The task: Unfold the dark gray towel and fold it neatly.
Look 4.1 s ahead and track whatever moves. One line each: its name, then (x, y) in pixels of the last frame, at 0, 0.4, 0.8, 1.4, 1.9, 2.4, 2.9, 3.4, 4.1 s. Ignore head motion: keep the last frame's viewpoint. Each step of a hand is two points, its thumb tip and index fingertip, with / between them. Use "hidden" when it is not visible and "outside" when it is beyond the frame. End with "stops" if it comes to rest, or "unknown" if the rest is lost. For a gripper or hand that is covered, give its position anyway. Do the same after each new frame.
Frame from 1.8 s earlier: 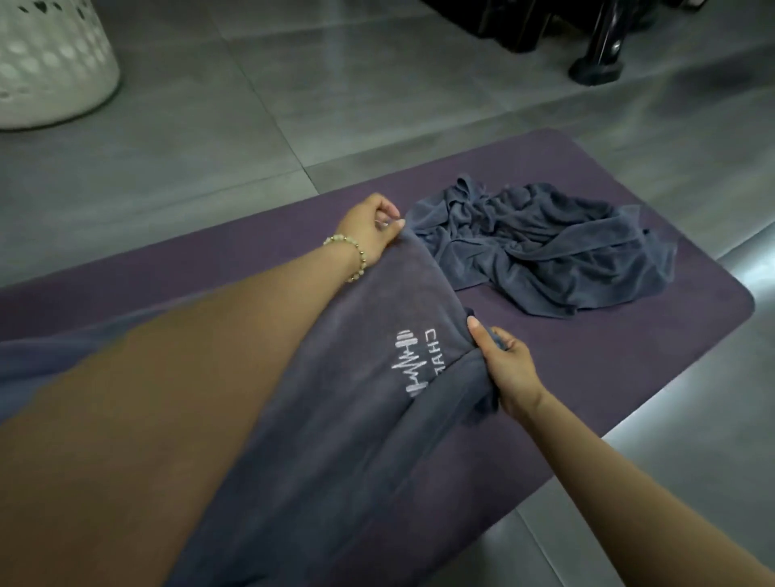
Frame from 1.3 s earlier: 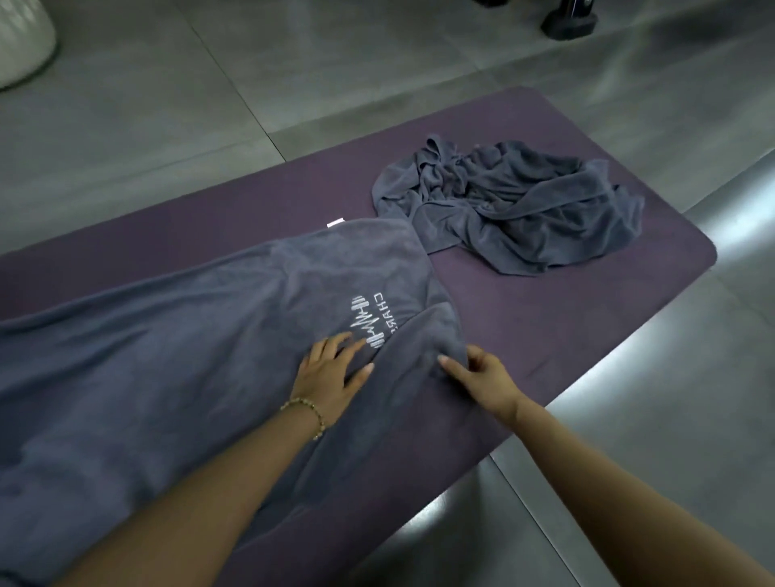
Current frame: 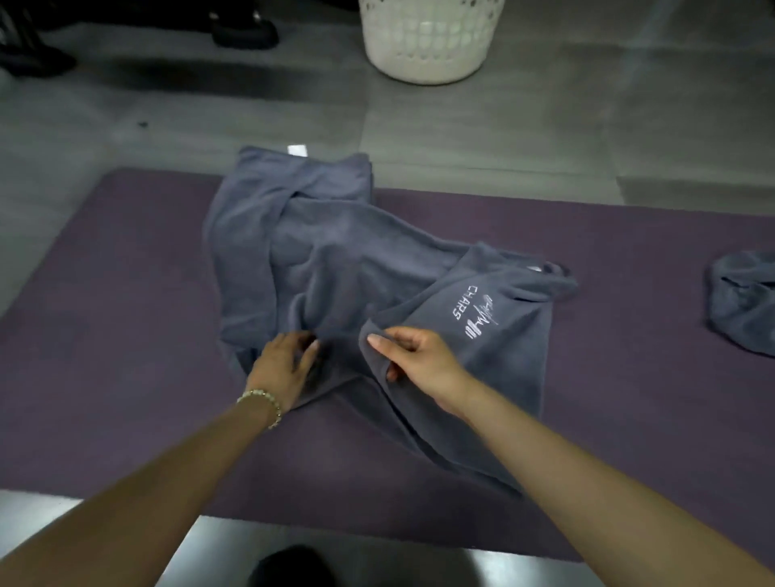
dark gray towel with white logo: (387, 309) (365, 306) (358, 300) (391, 318) (400, 323) (379, 318) (355, 371) (357, 368) (361, 370)
left hand: (317, 345)/(310, 344) (244, 360)/(208, 373) (234, 315)/(234, 325) (367, 251)/(383, 303) (404, 281)/(413, 294) (314, 282)/(318, 312) (301, 353)/(289, 387) (293, 310)/(285, 329) (353, 303)/(367, 309)
right hand: (372, 339)/(370, 347) (332, 355)/(340, 355) (324, 367)/(324, 348) (373, 265)/(372, 267) (386, 261)/(393, 275) (442, 340)/(479, 336) (379, 360)/(388, 352) (395, 331)/(399, 326) (364, 313)/(351, 308)

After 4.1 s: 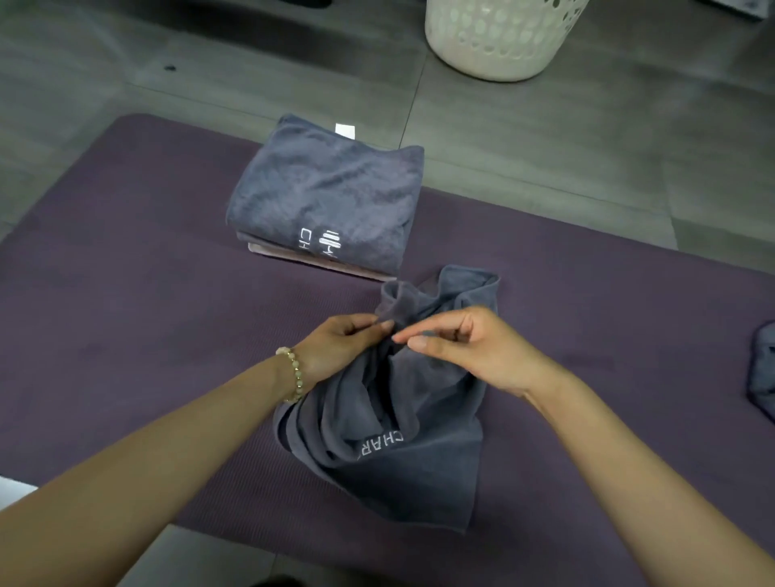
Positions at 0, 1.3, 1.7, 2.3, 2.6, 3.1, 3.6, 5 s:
dark gray towel with white logo: (394, 405) hidden hidden hidden hidden (744, 504) (573, 410) (572, 413)

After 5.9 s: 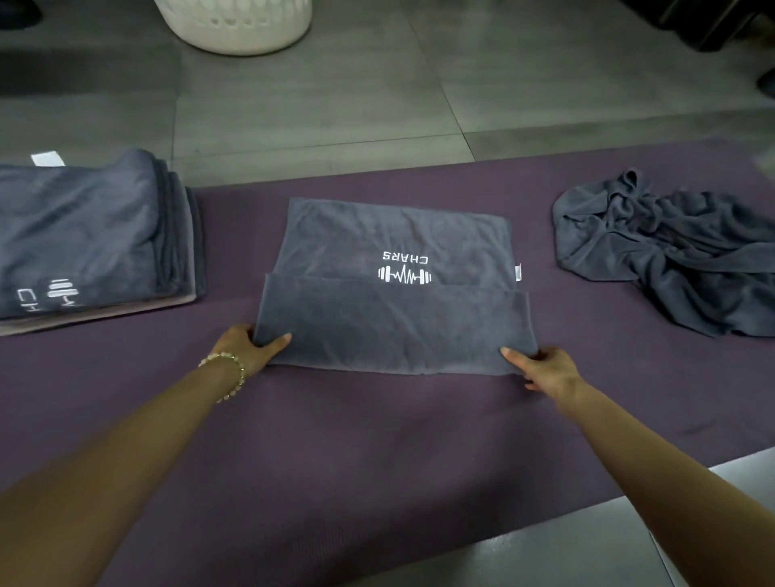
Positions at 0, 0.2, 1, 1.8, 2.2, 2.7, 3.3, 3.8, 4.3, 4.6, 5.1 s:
dark gray towel with white logo: (397, 297) (400, 296) (391, 361) (397, 329) (394, 335) (396, 332) (394, 329) (394, 330) (450, 330) (449, 328) (460, 322)
left hand: (292, 333)/(267, 332) (300, 304)/(282, 311) (270, 370)/(250, 361) (257, 239)/(259, 239) (269, 293)/(264, 303) (267, 337)/(258, 365) (264, 348)/(244, 353) (299, 319)/(290, 312) (416, 308)/(406, 294) (434, 345)/(402, 328) (472, 336)/(450, 344)
right hand: (501, 348)/(514, 355) (500, 330)/(511, 338) (519, 395)/(532, 393) (538, 266)/(533, 279) (512, 313)/(524, 333) (514, 348)/(524, 374) (515, 345)/(528, 336) (447, 370)/(455, 336) (525, 315)/(500, 336) (521, 322)/(519, 325) (519, 358)/(537, 383)

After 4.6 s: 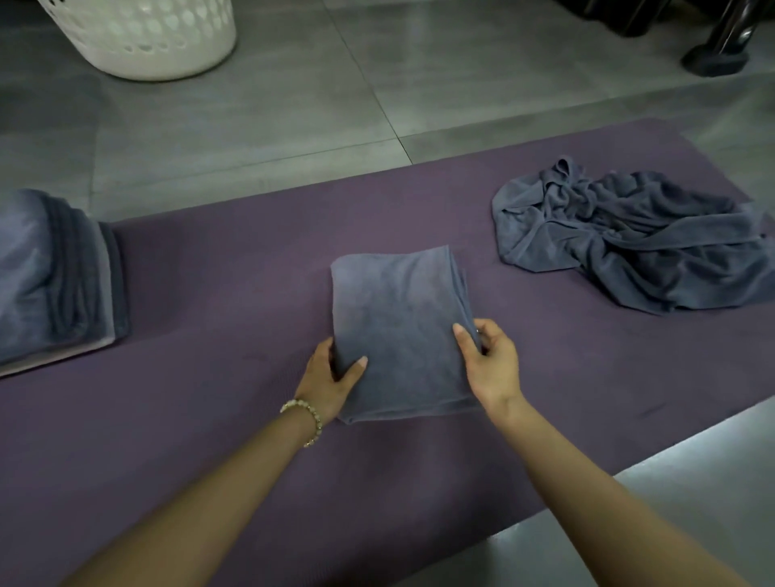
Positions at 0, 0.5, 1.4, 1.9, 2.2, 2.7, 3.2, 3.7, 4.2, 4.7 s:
dark gray towel with white logo: (402, 336) (413, 330) (259, 272) outside outside outside stops
dark gray towel with white logo: (624, 240) (624, 240) (624, 240) (624, 240) (624, 240) (624, 240) (624, 240) (624, 240) (623, 251) (561, 298)
left hand: (370, 360)/(344, 344) (406, 347)/(392, 356) outside outside outside (5, 284)/(7, 231) (373, 313)/(349, 274) (454, 317)/(436, 299) (446, 292)/(434, 307) (409, 266)/(431, 287)
right hand: (457, 325)/(457, 328) (458, 363)/(483, 385) (221, 242)/(229, 213) outside outside/(27, 241) (222, 278)/(238, 219) (516, 313)/(550, 284) (539, 268)/(564, 263) (513, 268)/(532, 285) (418, 298)/(403, 305)

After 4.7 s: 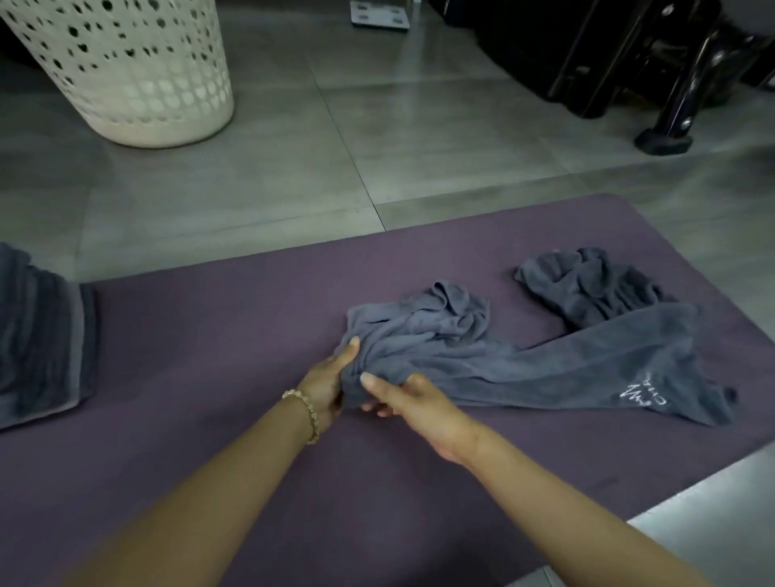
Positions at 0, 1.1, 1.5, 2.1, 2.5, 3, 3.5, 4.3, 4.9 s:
dark gray towel with white logo: (521, 363) hidden hidden hidden outside outside outside (79, 405) (197, 429)
right hand: (362, 377)/(351, 381) (27, 338)/(39, 287) outside outside/(5, 496) outside/(144, 544) (199, 490)/(220, 458) (306, 419)/(307, 409) (371, 350)/(334, 380) (413, 357)/(416, 373)

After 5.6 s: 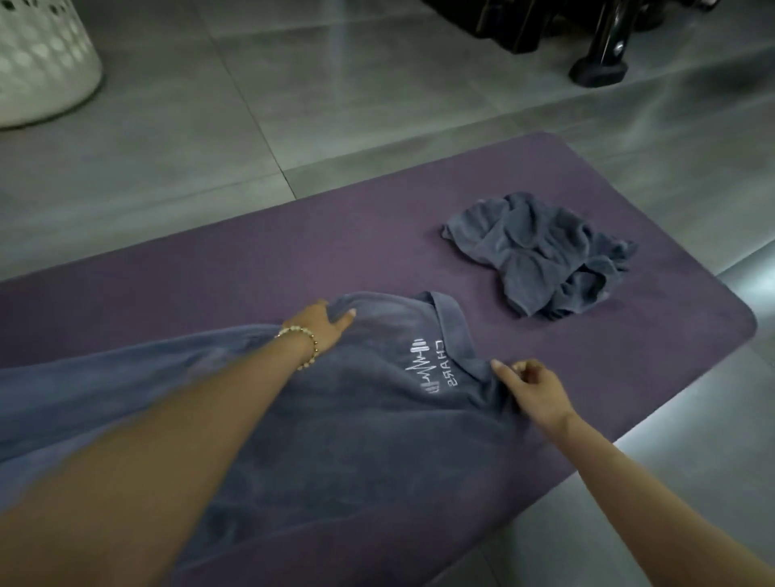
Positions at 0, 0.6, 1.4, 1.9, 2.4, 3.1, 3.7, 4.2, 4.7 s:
dark gray towel with white logo: (291, 424) (325, 385) (273, 373) (45, 458) outside outside outside outside outside
left hand: (352, 312)/(327, 313) (386, 240)/(393, 229) (405, 377)/(390, 347) (220, 402)/(221, 393) outside outside outside outside outside
right hand: (491, 366)/(511, 381) (514, 321)/(507, 336) (490, 396)/(511, 407) (308, 328)/(304, 351) outside outside outside outside outside

